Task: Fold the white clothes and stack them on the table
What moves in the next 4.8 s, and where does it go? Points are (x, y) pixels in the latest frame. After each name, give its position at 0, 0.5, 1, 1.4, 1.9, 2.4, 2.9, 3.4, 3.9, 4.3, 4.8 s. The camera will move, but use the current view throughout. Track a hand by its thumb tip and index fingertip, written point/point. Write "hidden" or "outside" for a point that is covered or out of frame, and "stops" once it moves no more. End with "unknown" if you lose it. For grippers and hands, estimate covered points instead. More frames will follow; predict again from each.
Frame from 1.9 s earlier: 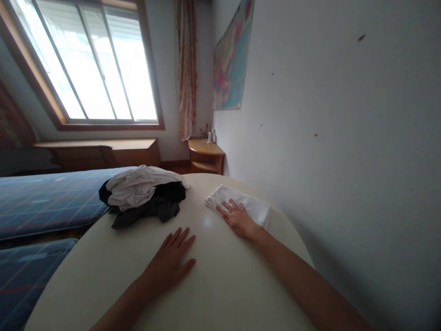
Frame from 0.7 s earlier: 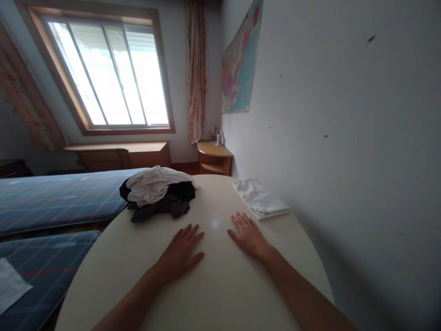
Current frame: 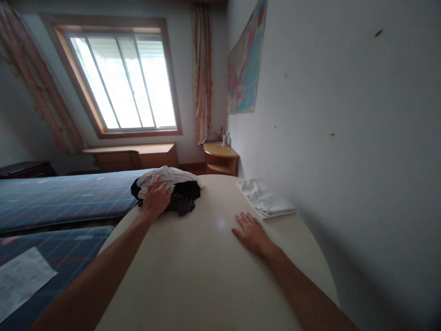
white T-shirt: (163, 180) (164, 182) (202, 209) (205, 214) (219, 245) (221, 236) (221, 238) (219, 244) (216, 272) (216, 272) (223, 269)
left hand: (170, 192)/(169, 185) (175, 194)/(179, 184) (226, 246)/(237, 235) (210, 239)/(217, 227) (207, 226)/(208, 231) (217, 248)/(211, 218) (207, 238)/(213, 238) (218, 239)/(221, 240) (208, 237)/(208, 223) (206, 239)/(212, 237) (203, 244)/(196, 249)
right hand: (233, 229)/(236, 216) (233, 229)/(236, 217) (226, 237)/(225, 227) (239, 222)/(239, 216) (235, 242)/(228, 212) (234, 226)/(235, 211) (238, 226)/(237, 227) (236, 225)/(235, 222) (227, 266)/(217, 240) (229, 287)/(220, 261) (237, 235)/(240, 236)

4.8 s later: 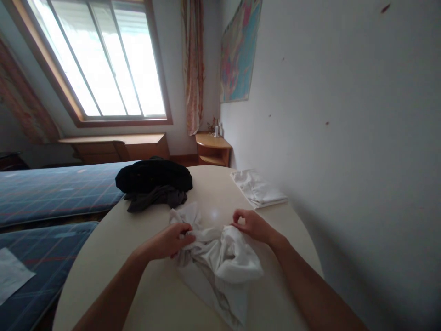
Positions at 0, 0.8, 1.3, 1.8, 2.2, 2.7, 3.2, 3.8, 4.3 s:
white T-shirt: (217, 259) (208, 250) (206, 252) (205, 240) (202, 235) (198, 225) (194, 226) (208, 230) (210, 220)
left hand: (196, 236)/(189, 241) (183, 210)/(180, 218) (189, 227)/(192, 209) (191, 226)/(190, 213) (184, 221)/(185, 222) (179, 214)/(174, 213) (171, 209)/(170, 210) (192, 229)/(184, 225) (172, 211)/(170, 212)
right hand: (231, 226)/(234, 226) (242, 203)/(242, 201) (238, 221)/(236, 215) (239, 217)/(239, 213) (245, 212)/(238, 209) (228, 225)/(225, 220) (240, 207)/(236, 206) (238, 213)/(234, 199) (252, 198)/(256, 192)

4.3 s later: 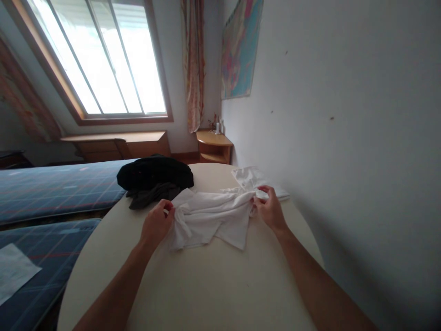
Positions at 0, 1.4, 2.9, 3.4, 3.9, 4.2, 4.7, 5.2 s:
white T-shirt: (212, 217) (208, 217) (210, 209) (210, 205) (220, 240) (224, 262) (219, 260) (214, 245)
left hand: (173, 208)/(172, 208) (190, 234)/(196, 236) (161, 196)/(159, 196) (150, 192)/(147, 192) (156, 262)/(154, 257) (171, 282)/(175, 279) (176, 275)/(187, 243) (184, 234)/(185, 222)
right hand: (254, 195)/(258, 189) (236, 224)/(232, 221) (263, 188)/(262, 189) (278, 185)/(275, 185) (293, 213)/(289, 218) (290, 291)/(287, 292) (275, 330)/(262, 299) (251, 263)/(249, 255)

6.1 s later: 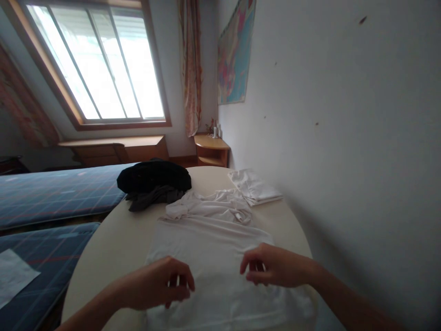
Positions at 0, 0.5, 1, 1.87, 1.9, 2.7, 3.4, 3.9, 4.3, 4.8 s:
white T-shirt: (215, 257) (215, 255) (214, 257) (212, 256) (212, 254) (214, 241) (213, 248) stops
left hand: (186, 294)/(193, 291) (182, 301)/(195, 287) (185, 267)/(195, 248) (177, 208)/(174, 209) (177, 205)/(174, 207) (183, 204)/(180, 199) (172, 213)/(174, 214) (205, 210)/(199, 204) (205, 245)/(200, 227) (203, 214)/(198, 209)
right hand: (250, 280)/(242, 275) outside/(247, 307) (247, 272)/(235, 250) (242, 206)/(243, 206) (242, 204)/(243, 204) (243, 189)/(242, 188) (227, 218)/(226, 207) (222, 211)/(224, 202) (222, 236)/(224, 219) (217, 217)/(221, 206)

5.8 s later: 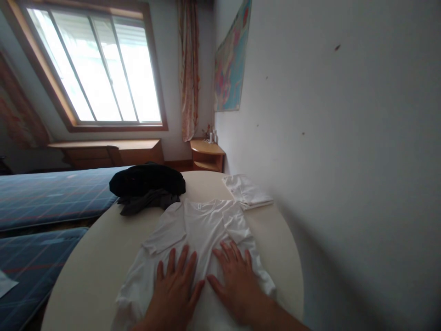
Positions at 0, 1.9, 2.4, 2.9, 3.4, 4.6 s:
white T-shirt: (202, 260) (198, 250) stops
left hand: (198, 278)/(195, 254) (208, 207)/(206, 201) (198, 196)/(199, 198) (207, 200)/(209, 200) (213, 204)/(214, 201) (215, 203)/(219, 199)
right hand: (210, 272)/(213, 248) (241, 205)/(244, 192) (244, 205)/(245, 191) (234, 214)/(229, 191) (225, 228)/(216, 224) (241, 227)/(234, 226)

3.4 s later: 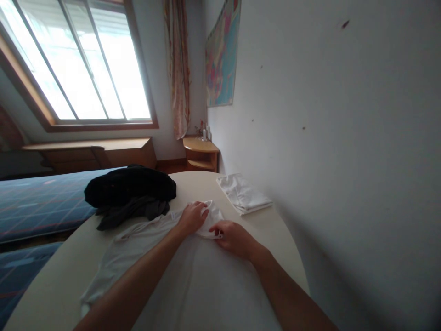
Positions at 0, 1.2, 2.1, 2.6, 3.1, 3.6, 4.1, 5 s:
left hand: (207, 210)/(207, 207) (209, 208)/(213, 203) (217, 219)/(214, 206) (207, 216)/(209, 206) (197, 209)/(199, 202) (167, 215)/(168, 216) (163, 195)/(166, 196) (155, 205)/(157, 204)
right hand: (220, 240)/(210, 235) (239, 236)/(231, 235) (225, 243)/(219, 228) (211, 252)/(207, 227) (210, 245)/(207, 227) (215, 231)/(215, 233) (211, 236)/(209, 223) (210, 238)/(209, 221)

